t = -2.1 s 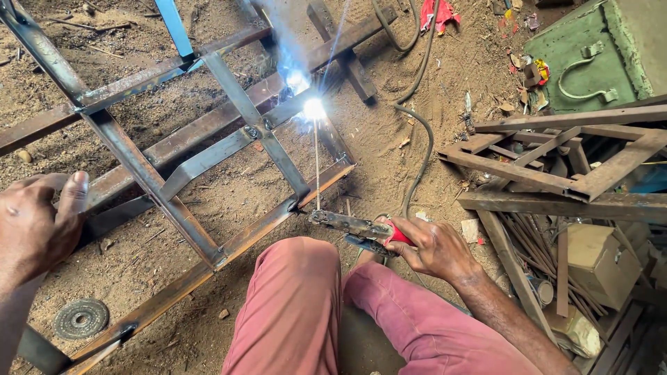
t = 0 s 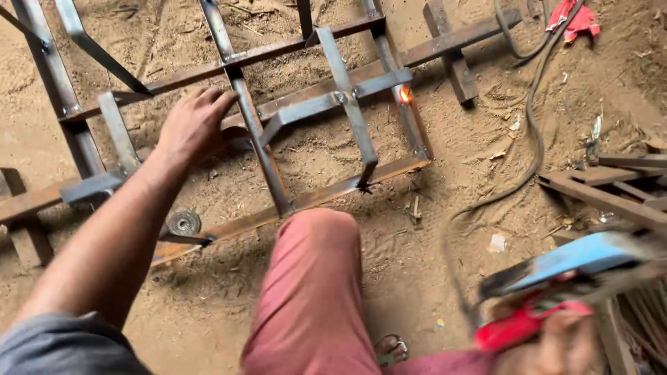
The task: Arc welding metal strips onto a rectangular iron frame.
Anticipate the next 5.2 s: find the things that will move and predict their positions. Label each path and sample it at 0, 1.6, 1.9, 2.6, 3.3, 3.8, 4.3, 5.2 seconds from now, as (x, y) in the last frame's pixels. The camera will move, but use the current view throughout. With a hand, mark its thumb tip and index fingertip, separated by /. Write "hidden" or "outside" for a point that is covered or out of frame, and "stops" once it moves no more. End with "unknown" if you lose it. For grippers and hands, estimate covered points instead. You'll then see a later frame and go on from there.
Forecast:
red-handled electrode holder with welding rod: (568, 297) (579, 214) (536, 199) (472, 178) (462, 145) stops
rectangular iron frame with metal strips: (255, 130) (255, 130) (255, 130) (255, 130) (255, 130) (255, 130) (174, 59) (187, 91)
left hand: (242, 132)/(237, 93) (284, 121)/(285, 93) (295, 125)/(296, 90) (315, 107)/(317, 93) (310, 124)/(301, 112) (262, 93)/(245, 75) (293, 77)/(269, 78) (282, 94)/(279, 81)
right hand: (537, 344)/(522, 320) (640, 264)/(614, 245) (573, 210)/(575, 204) (471, 211)/(487, 206) outside outside (250, 123)/(256, 109) (221, 120)/(255, 109)

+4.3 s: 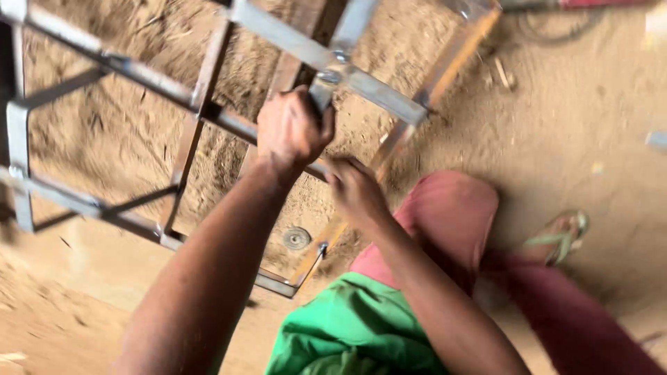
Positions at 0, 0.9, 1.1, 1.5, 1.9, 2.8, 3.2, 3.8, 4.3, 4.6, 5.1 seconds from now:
red-handled electrode holder with welding rod: (568, 3) (568, 3) (568, 3) (568, 3) (568, 3) (568, 3) (568, 3) (568, 3) (568, 3) (568, 3) (594, 22)
rectangular iron frame with metal strips: (245, 127) (269, 124) (265, 129) (273, 120) (268, 131) (266, 145) (267, 136) (274, 123) (276, 122) (271, 130) (283, 132)
left hand: (330, 100)/(314, 118) (333, 112)/(322, 100) (334, 113)/(323, 89) (330, 102)/(321, 78) (330, 97)/(317, 81) (331, 120)/(318, 102) (328, 105)/(318, 89) (325, 84)/(316, 88) (326, 82)/(311, 95) (324, 89)/(311, 101) (319, 91)/(314, 99)
right hand: (331, 172)/(325, 154) (309, 161)/(323, 130) (318, 156)/(336, 136) (358, 206)/(359, 189) (327, 184)/(325, 161) (328, 159)/(327, 149) (314, 158)/(315, 155) (314, 149)/(320, 149) (615, 98)/(634, 87) (553, 107)/(594, 53) (601, 71)/(642, 33)

